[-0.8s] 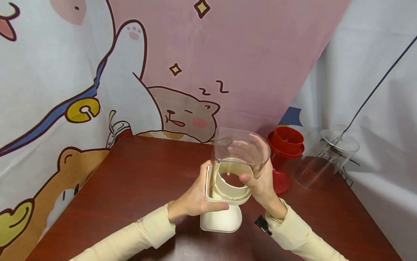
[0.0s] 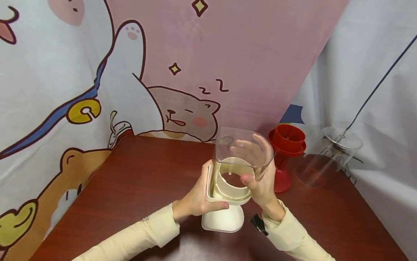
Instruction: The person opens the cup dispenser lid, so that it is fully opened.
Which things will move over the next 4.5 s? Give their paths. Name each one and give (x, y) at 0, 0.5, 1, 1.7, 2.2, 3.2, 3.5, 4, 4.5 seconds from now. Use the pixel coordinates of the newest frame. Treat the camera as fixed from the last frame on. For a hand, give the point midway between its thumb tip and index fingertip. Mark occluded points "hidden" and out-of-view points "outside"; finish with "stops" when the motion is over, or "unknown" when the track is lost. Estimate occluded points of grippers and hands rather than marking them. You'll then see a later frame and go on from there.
clear plastic dispenser lid: (240, 157) (239, 155) (245, 157) (239, 155) (246, 158) (246, 155) (242, 153) (246, 151) (246, 125)
right hand: (252, 154) (250, 149) (256, 155) (250, 149) (259, 155) (259, 153) (253, 147) (262, 137) (266, 110)

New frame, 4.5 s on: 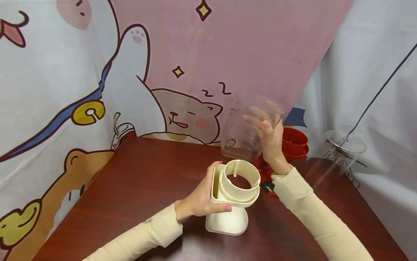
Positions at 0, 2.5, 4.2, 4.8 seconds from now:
clear plastic dispenser lid: (249, 128) (221, 155) stops
left hand: (231, 186) (230, 185) (219, 168) (215, 168)
right hand: (268, 113) (241, 152) (254, 170) (250, 158)

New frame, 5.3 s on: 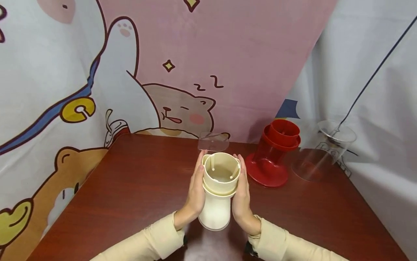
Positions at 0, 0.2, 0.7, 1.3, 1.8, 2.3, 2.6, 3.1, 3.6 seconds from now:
cream cup dispenser base: (218, 191) (214, 192) (187, 190) (157, 174) (160, 153) (160, 142) (161, 140) stops
left hand: (206, 158) (202, 159) (173, 158) (147, 144) (153, 131) (154, 122) (154, 120) (154, 119) (140, 128)
right hand: (245, 161) (241, 162) (211, 160) (182, 145) (183, 128) (182, 120) (182, 117) (182, 118) (181, 122)

